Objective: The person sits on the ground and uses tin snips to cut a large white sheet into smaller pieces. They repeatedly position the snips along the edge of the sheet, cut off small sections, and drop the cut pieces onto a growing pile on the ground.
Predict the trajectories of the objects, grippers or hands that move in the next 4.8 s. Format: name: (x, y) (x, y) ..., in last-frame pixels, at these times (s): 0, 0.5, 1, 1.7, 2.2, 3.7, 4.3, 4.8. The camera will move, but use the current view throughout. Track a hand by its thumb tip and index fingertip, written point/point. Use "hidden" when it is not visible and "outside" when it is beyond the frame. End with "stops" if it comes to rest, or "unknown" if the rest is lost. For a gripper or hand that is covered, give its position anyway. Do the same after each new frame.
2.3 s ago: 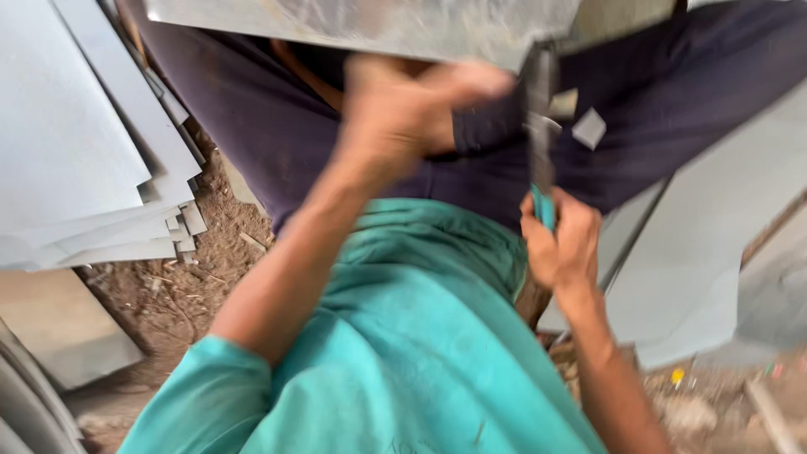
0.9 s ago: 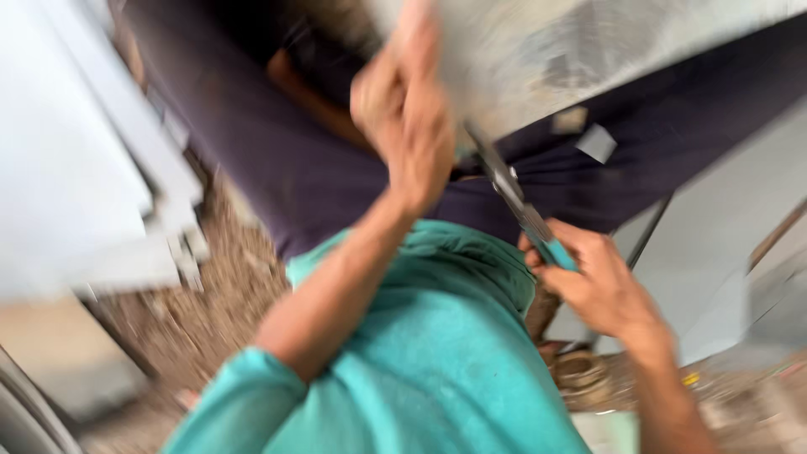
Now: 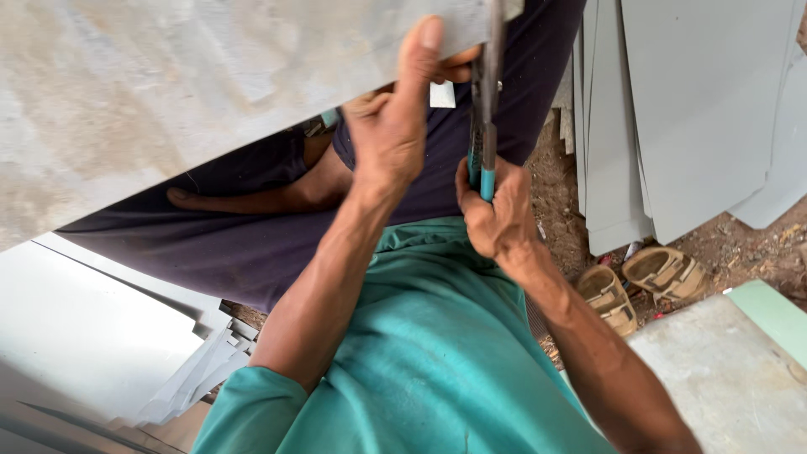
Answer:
tin snips with teal handles: (487, 107) (519, 137) (441, 140) (229, 173) (246, 148) (390, 122) (384, 160) (295, 147)
mottled grey metal sheet: (202, 82) (150, 58) (10, 245) (1, 135) (90, 62) (149, 129) (235, 48) (192, 69)
left hand: (418, 56)/(429, 40) (336, 26)/outside (34, 240)/(55, 223) (88, 223)/(90, 203) (63, 173)/(107, 186) (284, 39)/(289, 42) (163, 161)/(176, 148) (172, 153)/(174, 138)
right hand: (476, 188)/(468, 187) (528, 216)/(525, 211) (468, 214)/(459, 211) (288, 242)/(279, 217) (301, 205)/(306, 203) (414, 186)/(415, 179) (415, 233)/(409, 220) (342, 238)/(326, 213)

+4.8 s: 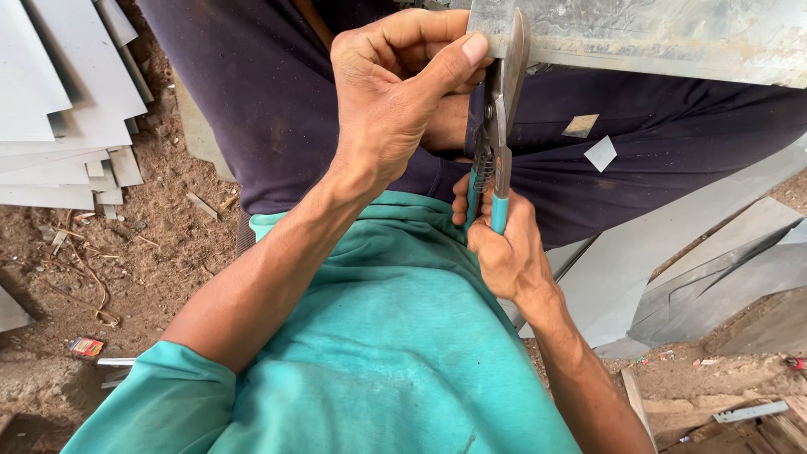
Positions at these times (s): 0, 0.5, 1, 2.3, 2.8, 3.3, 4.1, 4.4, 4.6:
tin snips with teal handles: (498, 124) (530, 170) (586, 172) (546, 173) (555, 172) (559, 168) (431, 43) (441, 54) (479, 56)
mottled grey metal sheet: (643, 35) (693, 79) outside outside hidden hidden hidden hidden hidden
left hand: (468, 52)/(472, 38) outside (637, 102)/(628, 102) (743, 64)/outside unknown
right hand: (482, 231)/(462, 195) (517, 251)/(512, 244) (521, 245)/(515, 201) (530, 233)/(527, 231) (538, 232)/(535, 227) (545, 230)/(543, 224) (464, 151)/(439, 124) (465, 142)/(459, 144) (515, 152)/(502, 143)

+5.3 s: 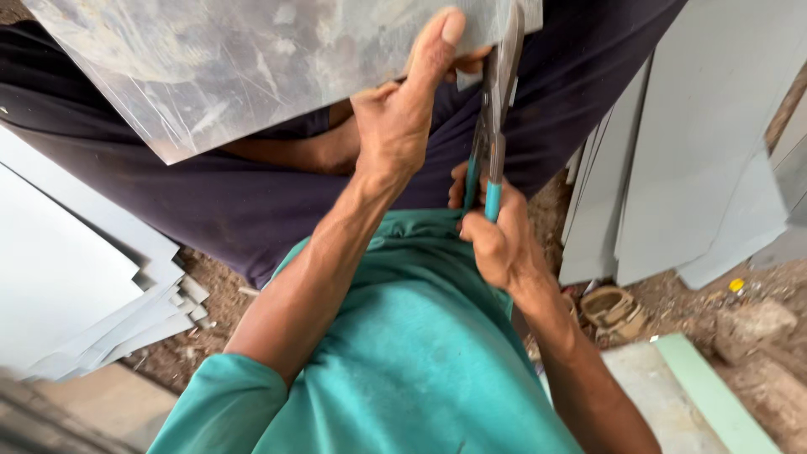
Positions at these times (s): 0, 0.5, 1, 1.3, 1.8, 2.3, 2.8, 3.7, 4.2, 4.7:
tin snips with teal handles: (496, 111) (505, 121) (509, 127) (445, 150) (407, 120) (437, 125) (525, 129) (540, 132) (522, 109) (362, 128)
mottled grey metal sheet: (258, 61) (229, 63) (341, 21) outside outside outside (205, 54) (264, 10) outside outside
left hand: (443, 44)/(447, 18) (425, 35)/(425, 30) (257, 83)/(253, 66) (266, 86)/(283, 85) (311, 87)/(312, 84) (289, 6)/(308, 46) (490, 33)/(505, 41) (512, 32)/(509, 25) (235, 17)/outside outside
right hand: (468, 221)/(452, 179) (530, 175)/(532, 173) (531, 211)/(527, 208) (471, 239)/(456, 222) (439, 221)/(416, 195) (469, 212)/(467, 207) (484, 229)/(467, 186) (540, 200)/(536, 192) (514, 194)/(514, 188) (400, 196)/(386, 188)

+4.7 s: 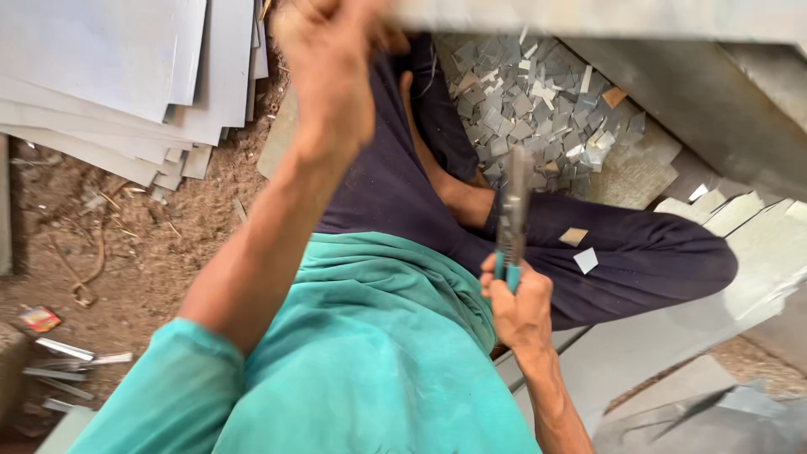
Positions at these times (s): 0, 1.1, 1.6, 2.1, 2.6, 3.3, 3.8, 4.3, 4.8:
tin snips with teal handles: (513, 221) (499, 177) (569, 239) (580, 231) (609, 251) (532, 216) (534, 191) (541, 230) (575, 279)
mottled grey metal sheet: (599, 16) (573, 67) (524, 95) (535, 96) (556, 112) (653, 153) (649, 153) (661, 179) (545, 93)
left hand: (387, 6)/(397, 16) (427, 20)/(427, 70) (609, 176)/(613, 170) (611, 169)/(603, 167) (586, 195)/(575, 186) (539, 122)/(540, 117) (544, 125)/(538, 130) (580, 106)/(559, 129) (627, 228)/(629, 224)
right hand: (498, 280)/(485, 265) (516, 249)/(507, 238) (520, 294)/(517, 260) (548, 277)/(543, 268) (568, 305)/(565, 300) (491, 283)/(483, 248) (505, 261)/(493, 237) (529, 295)/(518, 286) (515, 320)/(515, 286)

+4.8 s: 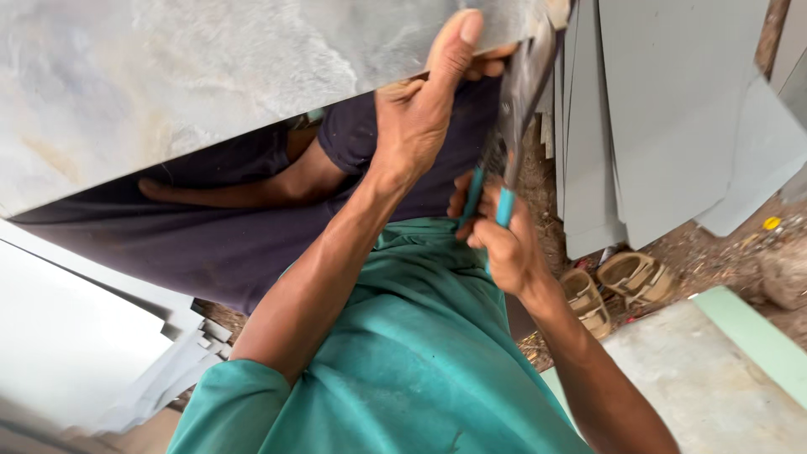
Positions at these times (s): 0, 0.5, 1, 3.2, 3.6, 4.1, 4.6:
tin snips with teal handles: (511, 126) (500, 110) (480, 184) (450, 100) (326, 115) (323, 98) (354, 103)
mottled grey metal sheet: (208, 76) (184, 89) (209, 22) hidden hidden hidden hidden
left hand: (466, 48)/(481, 23) (458, 58)/(463, 29) (452, 76)/(445, 59) outside (151, 102)/(147, 72) (160, 108)/(160, 88) (141, 70)/(183, 89)
right hand: (481, 235)/(462, 195) (475, 207)/(464, 202) (471, 210)/(480, 211) (475, 178)/(470, 168) (378, 207)/(352, 180) (373, 182)/(357, 167) (394, 141)/(398, 132)

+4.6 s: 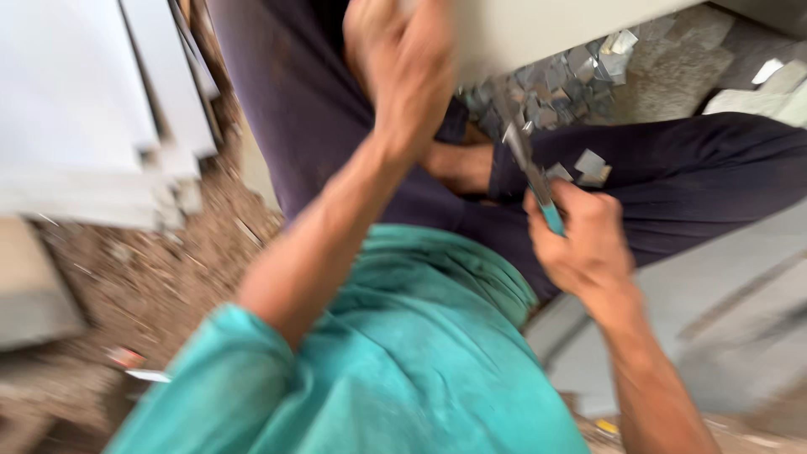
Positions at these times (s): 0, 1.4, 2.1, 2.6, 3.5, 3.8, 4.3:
tin snips with teal handles: (525, 158) (554, 151) (585, 171) (575, 148) (516, 177) (498, 90) (569, 110)
white metal sheet: (555, 28) (425, 54) (455, 22) (503, 16) outside outside outside
left hand: outside/(419, 33) (558, 75)/(567, 74) (548, 44)/(522, 51) (639, 64)/(639, 63) outside (403, 41)/(383, 31) (475, 62)/outside
right hand: (539, 207)/(535, 200) (506, 229)/(496, 204) (536, 247)/(525, 239) (515, 221)/(506, 187) (523, 248)/(502, 211) (531, 191)/(503, 146) (587, 190)/(575, 182)

